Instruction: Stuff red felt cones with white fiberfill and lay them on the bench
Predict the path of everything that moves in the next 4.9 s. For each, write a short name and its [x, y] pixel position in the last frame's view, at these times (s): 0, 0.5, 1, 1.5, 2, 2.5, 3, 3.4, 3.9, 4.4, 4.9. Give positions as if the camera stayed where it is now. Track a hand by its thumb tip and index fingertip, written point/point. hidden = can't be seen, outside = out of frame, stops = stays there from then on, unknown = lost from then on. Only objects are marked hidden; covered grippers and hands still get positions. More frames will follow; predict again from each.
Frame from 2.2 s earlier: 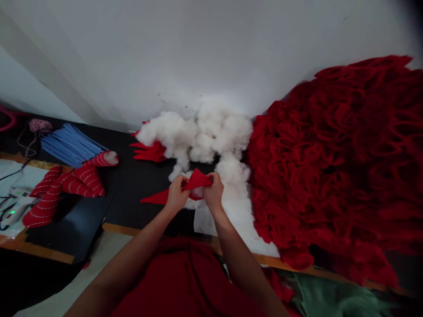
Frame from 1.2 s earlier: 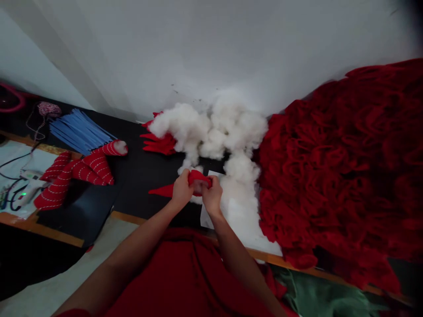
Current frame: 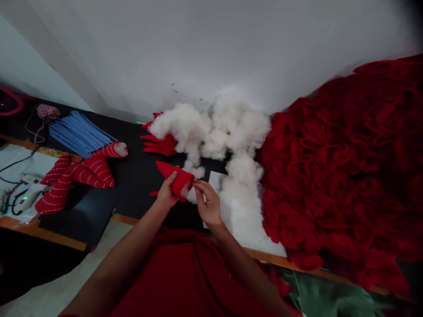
red felt cone: [178, 180] [176, 186] [185, 180] [203, 177] [209, 172] [198, 171] [193, 173] [197, 178] [195, 184] [189, 179] [187, 182]
white fiberfill tuft: hidden hidden [228, 174] [260, 179] hidden hidden hidden hidden hidden hidden hidden
left hand: [177, 172]/[179, 169] [167, 175]/[177, 174] [176, 167]/[190, 168] [197, 161]/[206, 163] [201, 160]/[210, 158] [192, 160]/[200, 158] [185, 160]/[197, 162] [197, 171]/[201, 162] [196, 174]/[196, 166] [184, 167]/[191, 166] [180, 169]/[190, 169]
right hand: [200, 191]/[192, 185] [199, 176]/[197, 177] [225, 175]/[225, 171] [254, 181]/[262, 177] [217, 191]/[216, 176] [203, 193]/[192, 183] [204, 195]/[193, 179] [201, 195]/[193, 183] [195, 198]/[188, 182] [202, 196]/[196, 182] [198, 198]/[190, 185]

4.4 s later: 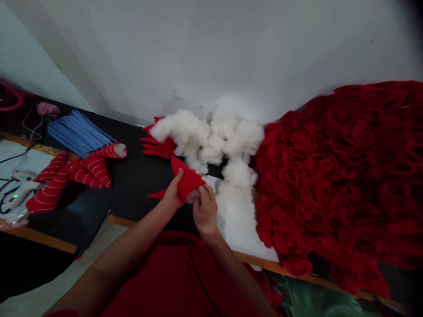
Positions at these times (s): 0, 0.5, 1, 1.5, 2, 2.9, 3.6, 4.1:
red felt cone: [188, 180] [186, 183] [187, 187] [189, 188] [199, 180] [197, 184] [202, 187] [205, 187]
left hand: [183, 169]/[190, 168] [180, 171]/[188, 171] [180, 172]/[191, 170] [182, 173]/[193, 171] [193, 191]/[191, 177] [184, 191]/[187, 186] [195, 188]/[197, 186] [201, 189]/[201, 186]
right hand: [200, 197]/[194, 183] [196, 198]/[189, 186] [195, 206]/[197, 178] [197, 198]/[196, 183] [207, 194]/[206, 183] [209, 189]/[207, 181] [208, 192]/[208, 186] [208, 193]/[210, 183]

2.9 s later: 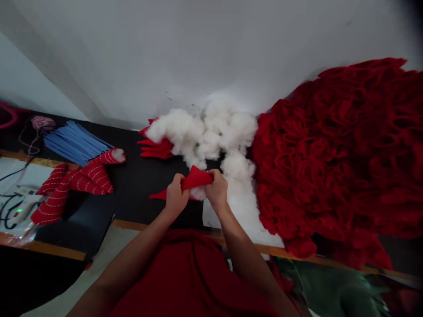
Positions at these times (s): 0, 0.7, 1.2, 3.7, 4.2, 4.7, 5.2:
red felt cone: [196, 180] [201, 182] [204, 182] [211, 190] [206, 187] [199, 187] [186, 189]
left hand: [184, 187]/[186, 182] [194, 184]/[196, 182] [200, 184]/[200, 181] [204, 190]/[206, 183] [198, 174]/[204, 174] [189, 177]/[198, 177] [175, 178]/[185, 179]
right hand: [208, 183]/[205, 176] [207, 186]/[207, 180] [207, 187]/[208, 177] [217, 200]/[222, 192] [218, 190]/[215, 184] [204, 197]/[203, 182] [194, 196]/[194, 187]

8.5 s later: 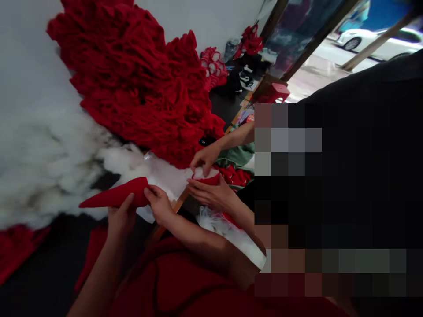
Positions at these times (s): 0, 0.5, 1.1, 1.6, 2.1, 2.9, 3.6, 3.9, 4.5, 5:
red felt cone: [123, 195] [94, 221] [89, 227] [79, 238] [74, 245] [68, 252] [62, 262] [57, 264] [44, 262] [49, 264]
white fiberfill tuft: hidden hidden hidden hidden hidden [76, 245] [85, 219] [93, 188] hidden hidden
right hand: [143, 188]/[142, 188] [121, 208]/[120, 208] [112, 226]/[105, 213] [101, 236]/[86, 221] [93, 242]/[76, 242] [78, 248]/[83, 245] [90, 210]/[97, 203] [99, 192]/[100, 181] [68, 258]/[42, 262] [78, 249]/[66, 241]

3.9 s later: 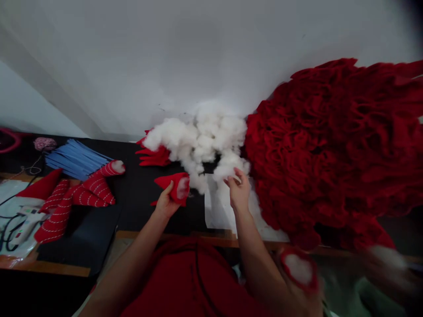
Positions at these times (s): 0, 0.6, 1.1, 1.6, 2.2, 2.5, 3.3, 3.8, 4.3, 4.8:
red felt cone: [176, 187] [181, 183] [181, 186] [194, 190] [196, 187] [189, 183] [187, 180] [204, 181] [201, 179] [185, 185]
white fiberfill tuft: hidden hidden hidden hidden hidden hidden [223, 167] [208, 188] [208, 180] [226, 181]
left hand: [174, 182]/[179, 178] [186, 187]/[189, 182] [176, 178]/[184, 173] [185, 179]/[197, 180] [182, 175]/[196, 176] [179, 175]/[187, 173] [174, 172]/[183, 168] [196, 169]/[205, 170] [202, 181]/[192, 172] [180, 191]/[177, 184]
right hand: [228, 177]/[232, 171] [188, 194]/[183, 183] [195, 195]/[195, 185] [202, 202]/[196, 199] [208, 199]/[203, 191] [216, 204]/[212, 199] [230, 165]/[229, 164] [217, 185]/[207, 180] [214, 186]/[211, 173] [218, 185]/[216, 173]

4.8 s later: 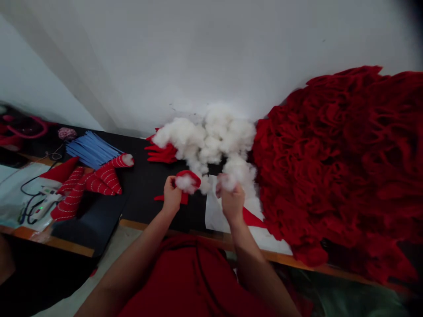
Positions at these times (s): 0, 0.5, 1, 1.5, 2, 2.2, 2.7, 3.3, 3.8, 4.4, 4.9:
red felt cone: [188, 181] [190, 183] [195, 184] [190, 185] [194, 184] [194, 185] [195, 188] [191, 187] [194, 185] [179, 185] [169, 187]
left hand: [183, 187]/[180, 180] [190, 191]/[187, 183] [195, 190]/[188, 180] [185, 187]/[185, 183] [189, 189]/[189, 185] [186, 189]/[186, 184] [191, 187]/[189, 181] [181, 191]/[182, 180] [172, 182]/[170, 179] [177, 182]/[174, 174] [177, 190]/[170, 181]
right hand: [220, 184]/[219, 173] [195, 188]/[192, 186] [197, 184]/[196, 181] [206, 182]/[203, 181] [202, 188]/[199, 179] [205, 189]/[201, 181] [203, 189]/[202, 183] [200, 188]/[200, 183] [200, 186]/[202, 184] [188, 192]/[188, 183] [183, 191]/[185, 185]

